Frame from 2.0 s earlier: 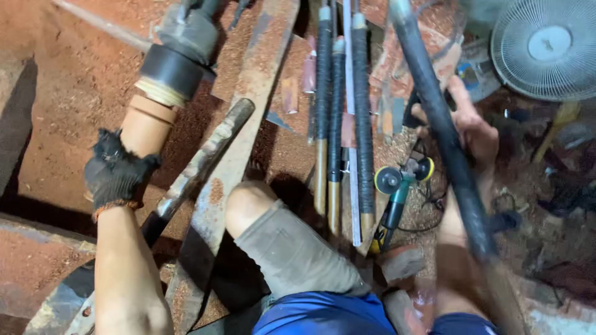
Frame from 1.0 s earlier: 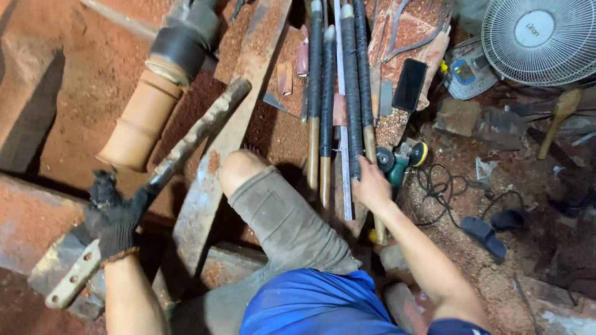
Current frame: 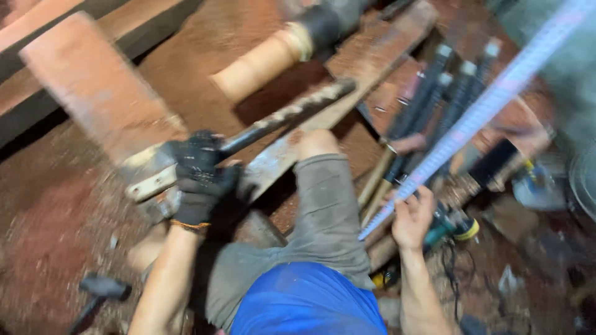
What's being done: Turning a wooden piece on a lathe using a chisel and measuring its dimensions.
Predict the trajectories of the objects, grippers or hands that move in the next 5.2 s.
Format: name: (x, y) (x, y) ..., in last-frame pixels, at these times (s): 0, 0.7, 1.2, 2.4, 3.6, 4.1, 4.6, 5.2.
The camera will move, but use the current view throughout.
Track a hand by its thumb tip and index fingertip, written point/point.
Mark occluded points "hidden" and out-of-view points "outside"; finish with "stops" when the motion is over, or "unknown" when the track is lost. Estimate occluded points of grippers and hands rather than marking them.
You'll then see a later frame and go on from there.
pointed chisel with black-wrapped wooden handle: (424, 121) (424, 121) (424, 121) (424, 121) (424, 121) (424, 121) (424, 121) (447, 150)
white measuring tape strip: (484, 112) (181, 163) (173, 159) (160, 181) (284, 102) (432, 127) (484, 164) (490, 157)
notched metal tool rest bar: (244, 140) (233, 165) (233, 165) (233, 165) (233, 165) (233, 165) (233, 165) (249, 171)
left hand: (240, 165)/(222, 144) (207, 161)/(200, 147) (192, 159)/(185, 152) (185, 152)/(176, 144) (219, 92)/(186, 71) (290, 92)/(266, 62) (294, 98)/(274, 60) (271, 167)/(249, 147)
right hand: (394, 200)/(405, 186) (252, 151)/(247, 147) (236, 129)/(233, 129) (235, 146)/(239, 144) (396, 133)/(400, 130) (444, 260)/(437, 259) (468, 198)/(499, 182) (444, 200)/(444, 192)

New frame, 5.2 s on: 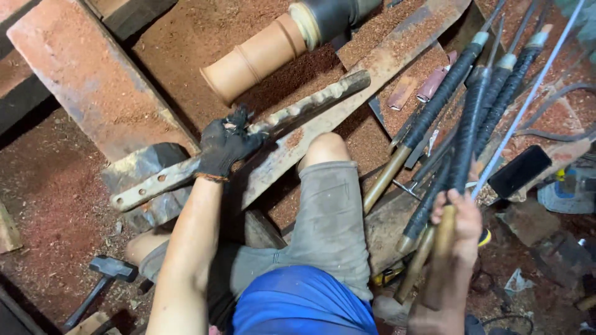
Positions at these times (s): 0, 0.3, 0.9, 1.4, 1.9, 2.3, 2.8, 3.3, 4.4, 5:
pointed chisel with black-wrapped wooden handle: (465, 140) (519, 172) (446, 189) (397, 146) (387, 135) (380, 139) (373, 147) (376, 141) (369, 147) (381, 139)
left hand: (269, 137)/(248, 112) (265, 145)/(251, 127) (283, 131)/(259, 113) (310, 84)/(305, 68) (312, 79)/(310, 76) (310, 72)/(308, 69) (311, 74)/(310, 73) (311, 82)/(308, 75) (308, 81)/(307, 74) (306, 76)/(305, 70)
right hand: (449, 194)/(451, 184) (513, 258)/(489, 228) (443, 198)/(434, 159) (375, 136)/(362, 104) (361, 125)/(346, 94) (357, 125)/(343, 95) (351, 136)/(341, 104) (354, 130)/(338, 101) (346, 138)/(336, 106) (354, 130)/(339, 100)

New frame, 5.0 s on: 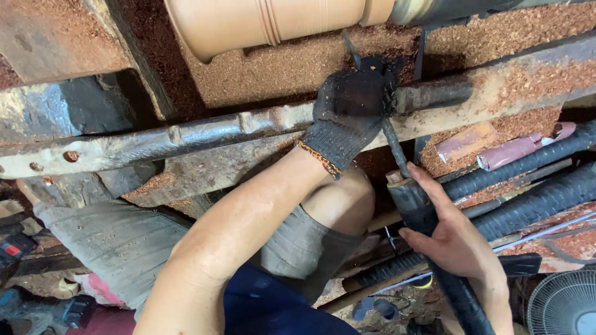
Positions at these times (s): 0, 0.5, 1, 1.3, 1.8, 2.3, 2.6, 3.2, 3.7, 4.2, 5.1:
pointed chisel with black-wrapped wooden handle: (417, 214) (403, 216) (396, 214) (415, 211) (413, 214) (403, 213) (399, 211) (401, 212) (416, 211) (407, 210) (398, 208)
left hand: (386, 94)/(390, 77) (382, 93)/(386, 77) (385, 90)/(385, 75) (394, 113)/(388, 74) (381, 89)/(382, 78) (384, 89)/(381, 78) (383, 85)/(382, 76) (382, 91)/(381, 76) (380, 88)/(379, 80) (381, 89)/(382, 78) (380, 84)/(378, 72)
right hand: (402, 233)/(409, 167) (387, 234)/(395, 176) (379, 231)/(390, 177) (398, 233)/(400, 171) (398, 235)/(402, 172) (386, 232)/(395, 173) (384, 230)/(393, 173) (385, 230)/(394, 172) (401, 231)/(403, 171) (390, 230)/(396, 169) (383, 227)/(392, 173)

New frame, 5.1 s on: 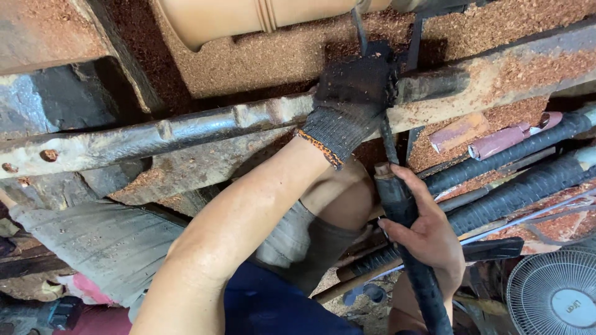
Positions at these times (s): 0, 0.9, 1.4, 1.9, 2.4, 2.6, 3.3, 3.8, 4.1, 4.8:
pointed chisel with black-wrapped wooden handle: (399, 207) (407, 206) (414, 204) (409, 209) (395, 208) (392, 210) (407, 251) (389, 261) (380, 255) (360, 243)
left hand: (386, 79)/(384, 66) (382, 82)/(386, 72) (374, 82)/(373, 77) (378, 85)/(378, 76) (377, 88)/(380, 74) (379, 83)/(379, 73) (362, 87)/(389, 50) (350, 45)/outside (381, 98)/(402, 85) (374, 112)/(383, 101)
right hand: (383, 225)/(393, 171) (389, 228)/(396, 168) (400, 229)/(401, 167) (392, 230)/(397, 169) (378, 229)/(387, 172) (376, 229)/(386, 174) (393, 274)/(414, 209) (406, 262)/(396, 234) (375, 309)/(390, 253) (342, 292)/(372, 240)

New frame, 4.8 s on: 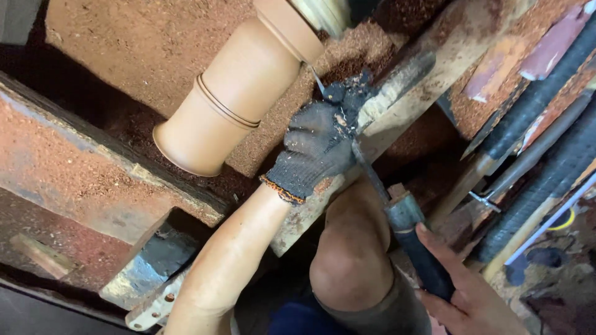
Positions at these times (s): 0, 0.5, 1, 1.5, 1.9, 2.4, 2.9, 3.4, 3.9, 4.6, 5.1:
pointed chisel with black-wrapped wooden handle: (414, 237) (414, 238) (414, 237) (412, 237) (416, 237) (407, 233) (404, 235) (401, 232) (400, 228) (413, 238) (414, 238)
left hand: (345, 123)/(350, 108) (343, 127)/(347, 112) (324, 154)/(329, 141) (317, 160)/(322, 145) (353, 133)/(365, 104) (353, 131)/(369, 89) (350, 129)/(364, 91) (344, 120)/(350, 95) (335, 111)/(337, 98) (346, 127)/(343, 119) (354, 130)/(357, 120)
right hand: (421, 293)/(420, 231) (417, 293)/(421, 235) (418, 292)/(421, 237) (416, 293)/(421, 238) (418, 293)/(421, 234) (413, 292)/(416, 236) (409, 287)/(409, 229) (405, 283)/(404, 225) (404, 278)/(408, 228) (416, 296)/(419, 238) (418, 297)/(422, 239)

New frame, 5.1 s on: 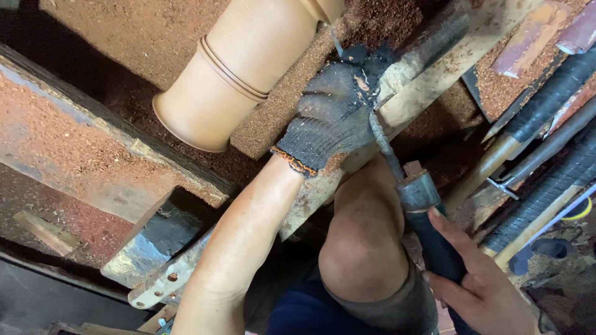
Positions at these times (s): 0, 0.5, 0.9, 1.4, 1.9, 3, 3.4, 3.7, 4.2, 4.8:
pointed chisel with black-wrapped wooden handle: (427, 221) (428, 221) (424, 223) (419, 222) (417, 220) (418, 217) (416, 215) (419, 209) outside outside
left hand: (365, 104)/(369, 93) (361, 110)/(363, 97) (363, 107)/(363, 91) (358, 97)/(381, 60) (360, 94)/(380, 62) (354, 91)/(372, 59) (346, 84)/(359, 63) (353, 96)/(357, 62) (309, 45)/outside (271, 88)/outside
right hand: (431, 281)/(435, 222) (431, 279)/(432, 221) (429, 279)/(431, 222) (424, 278)/(427, 220) (423, 281)/(429, 227) (421, 266)/(425, 212) (419, 263)/(422, 209) (423, 258)/(423, 201) outside (591, 127)/outside

